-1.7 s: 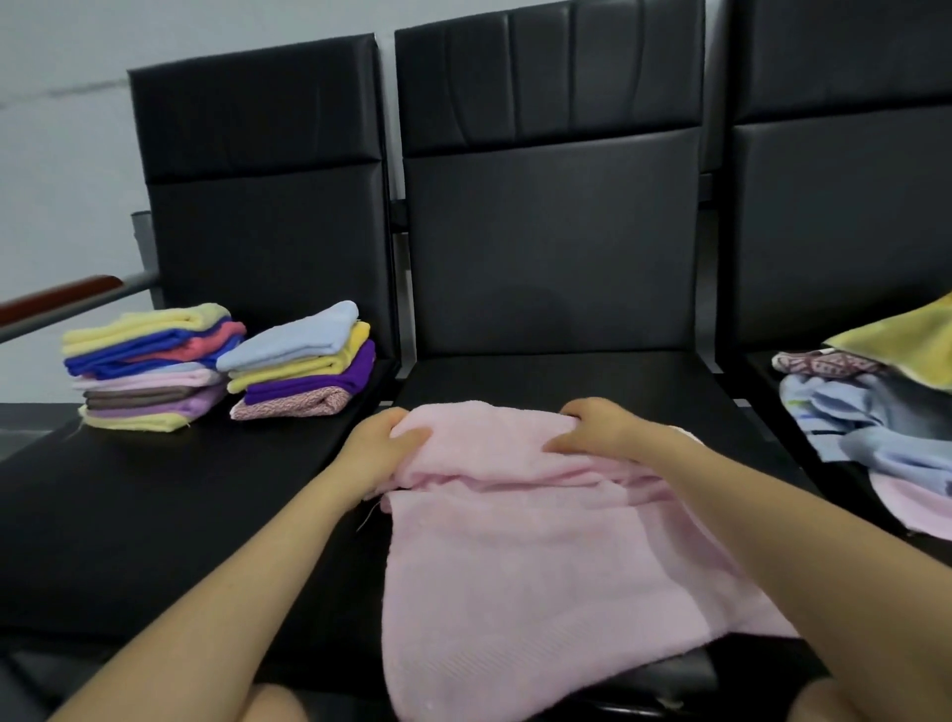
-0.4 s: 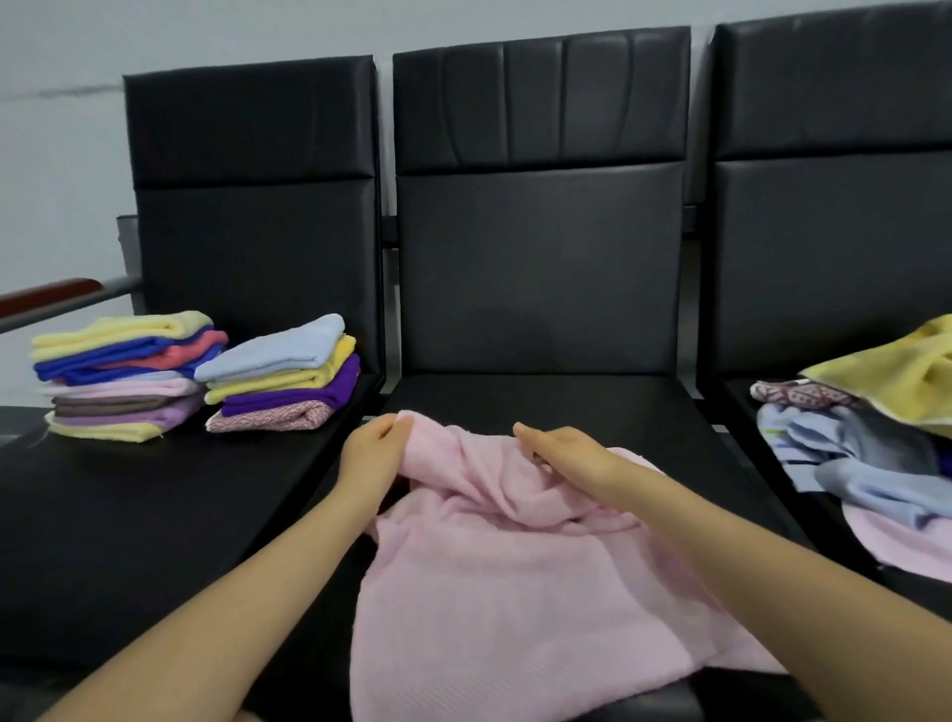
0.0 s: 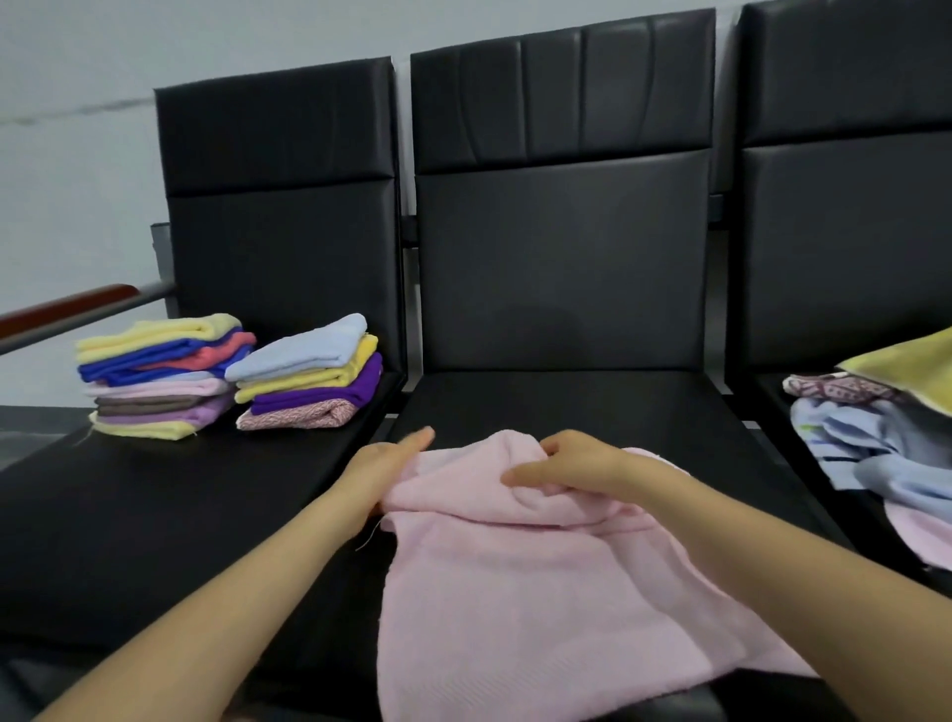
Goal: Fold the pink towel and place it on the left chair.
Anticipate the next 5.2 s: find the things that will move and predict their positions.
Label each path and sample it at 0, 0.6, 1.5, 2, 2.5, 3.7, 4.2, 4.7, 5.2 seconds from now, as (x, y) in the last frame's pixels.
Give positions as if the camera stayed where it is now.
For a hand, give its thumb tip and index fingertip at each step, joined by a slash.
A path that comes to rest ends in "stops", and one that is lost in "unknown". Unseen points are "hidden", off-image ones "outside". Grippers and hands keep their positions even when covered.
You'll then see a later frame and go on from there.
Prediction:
pink towel: (535, 573) (536, 558) (521, 555) (521, 543) (545, 536) (559, 534) (563, 517) (553, 483) (558, 475)
left hand: (428, 438)/(423, 463) (422, 458)/(432, 444) (396, 410)/(405, 411) (375, 381)/(377, 383) (377, 396)/(377, 394) (565, 593)/(538, 614) (544, 538)/(539, 546) (496, 471)/(518, 473) (474, 527)/(484, 513)
right hand: (503, 473)/(528, 482) (529, 443)/(536, 447) (500, 478)/(498, 444) (503, 422)/(498, 427) (646, 361)/(645, 373) (608, 570)/(652, 588) (595, 558)/(608, 564) (595, 496)/(588, 490) (634, 504)/(634, 518)

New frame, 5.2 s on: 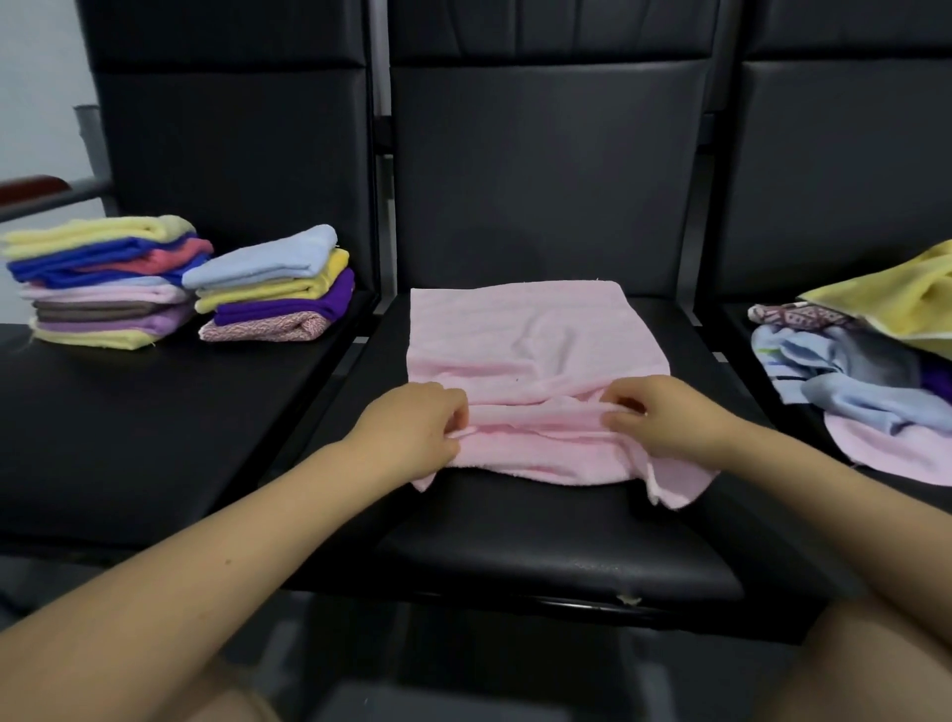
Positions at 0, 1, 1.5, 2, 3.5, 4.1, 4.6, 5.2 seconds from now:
pink towel: (535, 384) (533, 392) (536, 389) (528, 393) (503, 421) (510, 429) (526, 209) (535, 233)
left hand: (452, 431)/(462, 420) (429, 315)/(432, 325) (440, 339)/(428, 363) (441, 358)/(426, 373) (431, 342)/(415, 330) (449, 330)/(447, 333) (357, 30)/(351, 27) outside
right hand: (605, 412)/(604, 424) (609, 382)/(622, 405) (661, 346)/(658, 372) (618, 370)/(634, 387) (597, 337)/(615, 326) (600, 333)/(605, 339) outside outside

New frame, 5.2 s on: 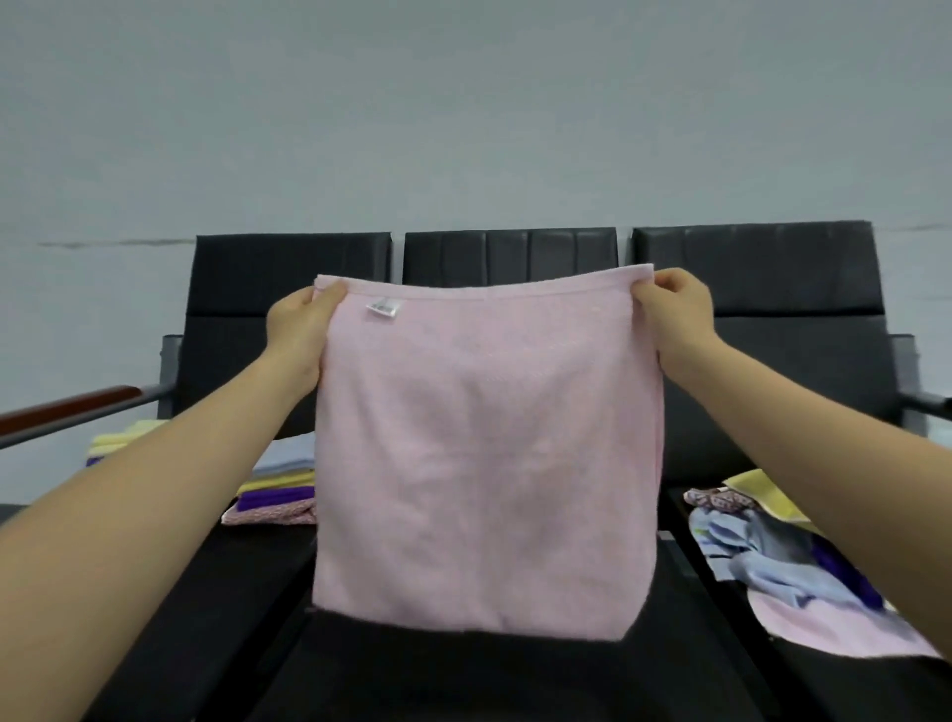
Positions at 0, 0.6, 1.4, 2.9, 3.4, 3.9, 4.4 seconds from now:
pink towel: (488, 454) (494, 591) (497, 611) (483, 609) (485, 602) (514, 652) (509, 606)
left hand: (346, 285)/(346, 296) (382, 466)/(381, 471) (516, 629)/(515, 627) outside/(502, 694) (404, 693)/(408, 687) (364, 588)/(378, 588) (389, 535)/(377, 520)
right hand: (642, 279)/(635, 285) (591, 476)/(592, 466) (612, 643)/(643, 649) (589, 669)/(596, 668) (639, 648)/(663, 660) (654, 606)/(659, 629) (610, 536)/(623, 514)

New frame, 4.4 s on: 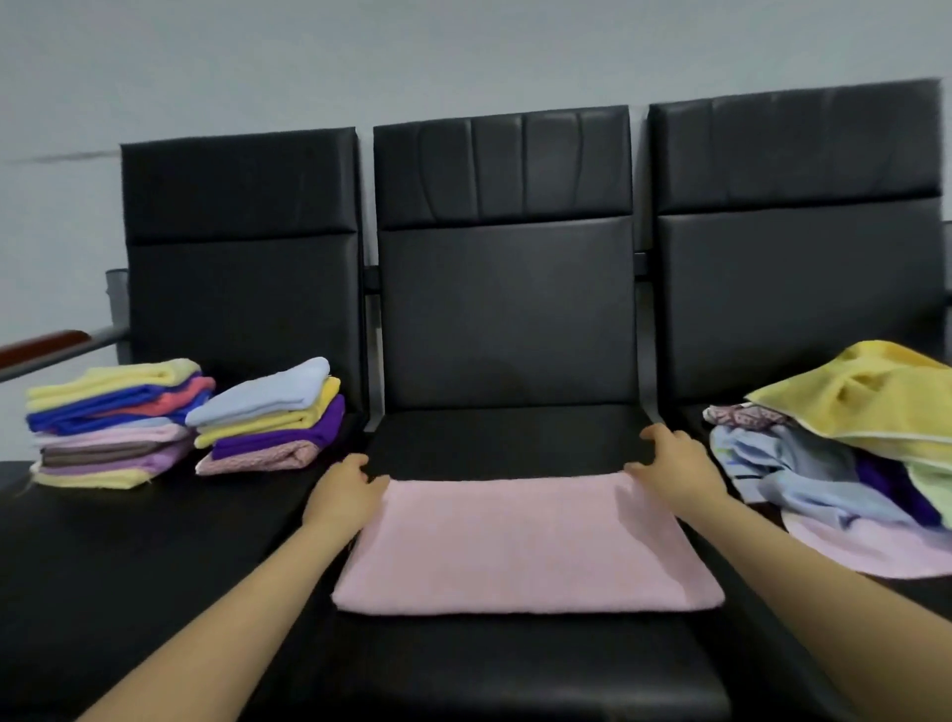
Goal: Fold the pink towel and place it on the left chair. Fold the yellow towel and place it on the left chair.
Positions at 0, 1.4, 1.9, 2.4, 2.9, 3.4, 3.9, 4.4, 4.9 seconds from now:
pink towel: (521, 545) (467, 543) (433, 544) (397, 493) (266, 384) stops
yellow towel with white trim: (870, 397) (870, 397) (870, 397) (870, 397) (870, 397) (870, 397) (870, 397) (915, 398) (864, 261)
left hand: (382, 477)/(367, 461) (445, 512)/(420, 517) (389, 518)/(368, 524) (365, 472)/(359, 481) (227, 366)/(221, 364) (390, 380)/(394, 399) (764, 411)/(772, 425) (853, 391)/(844, 400) (801, 193)/(814, 194)
right hand: (629, 464)/(642, 439) (527, 482)/(522, 491) (465, 518)/(498, 515) (418, 456)/(422, 462) (286, 372)/(310, 368) (428, 389)/(423, 398) (932, 396)/(938, 423) (937, 376)/outside outside

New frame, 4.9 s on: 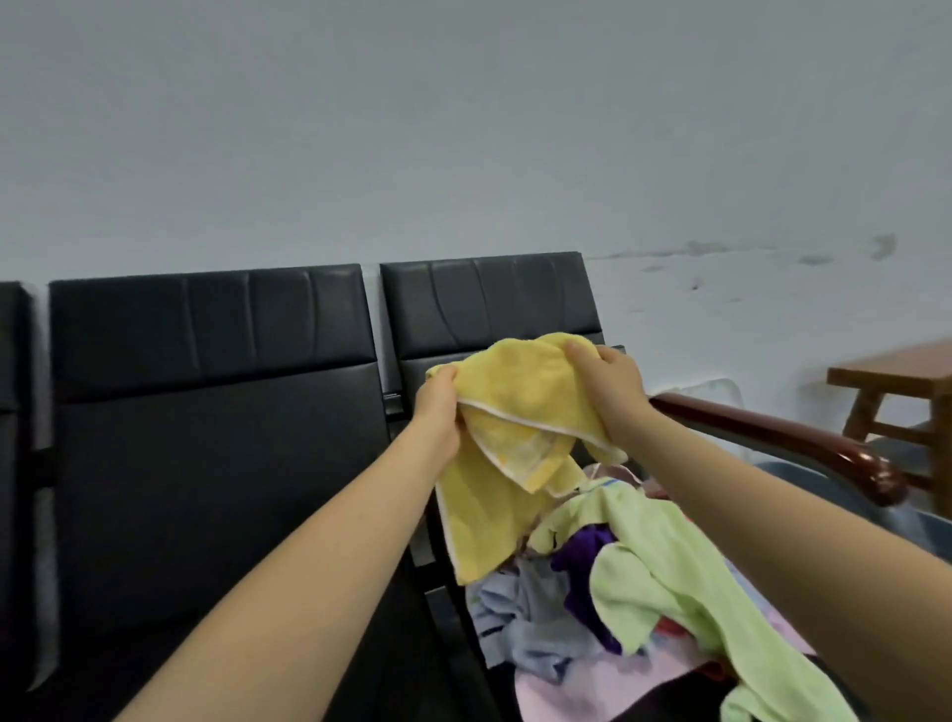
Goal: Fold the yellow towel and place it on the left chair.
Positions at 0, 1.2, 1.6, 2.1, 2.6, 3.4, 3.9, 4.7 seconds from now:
yellow towel with white trim: (513, 429) outside outside outside outside outside outside outside
left hand: (463, 370)/(476, 368) outside outside outside outside outside outside outside
right hand: (572, 342)/(566, 363) outside outside outside (385, 590)/(379, 594) (405, 655)/(420, 647) outside (440, 597)/(437, 625)

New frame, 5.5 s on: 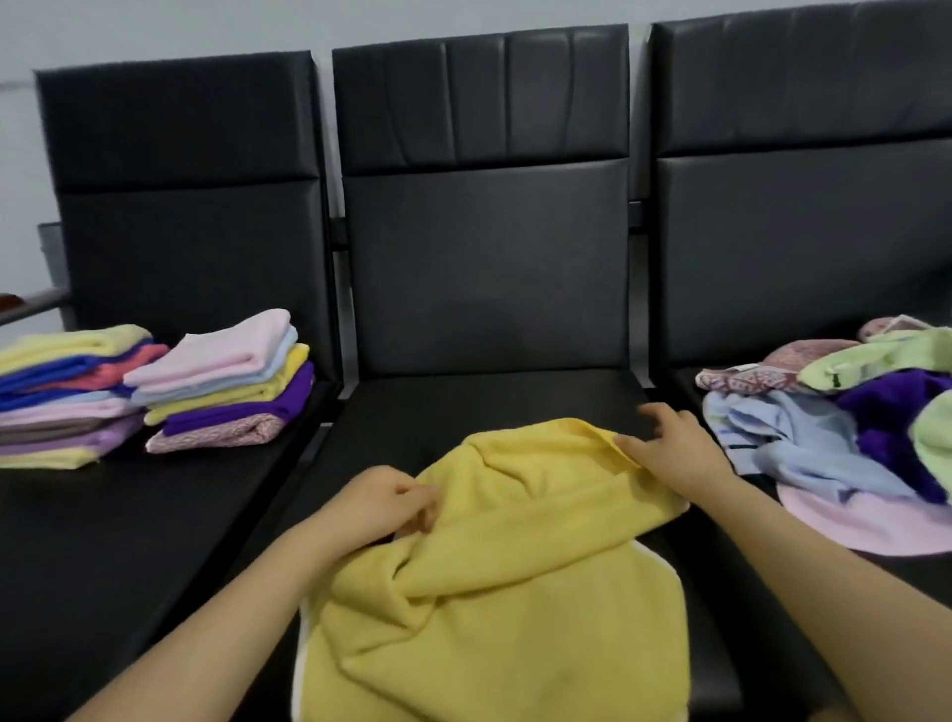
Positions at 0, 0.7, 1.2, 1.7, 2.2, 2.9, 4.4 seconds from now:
yellow towel with white trim: (506, 573) (496, 550) (518, 557) (481, 474) (497, 531) (494, 572) (479, 492)
left hand: (441, 489)/(428, 531) (392, 397)/(389, 405) (440, 474)/(421, 478) (377, 330)/(380, 329) (421, 406)/(416, 396) (460, 609)/(444, 629) (483, 599)/(470, 578)
right hand: (614, 435)/(640, 409) (599, 397)/(593, 406) (605, 426)/(607, 448) (568, 328)/(574, 336) (553, 391)/(550, 385) (521, 691)/(556, 671) (527, 509)/(535, 528)

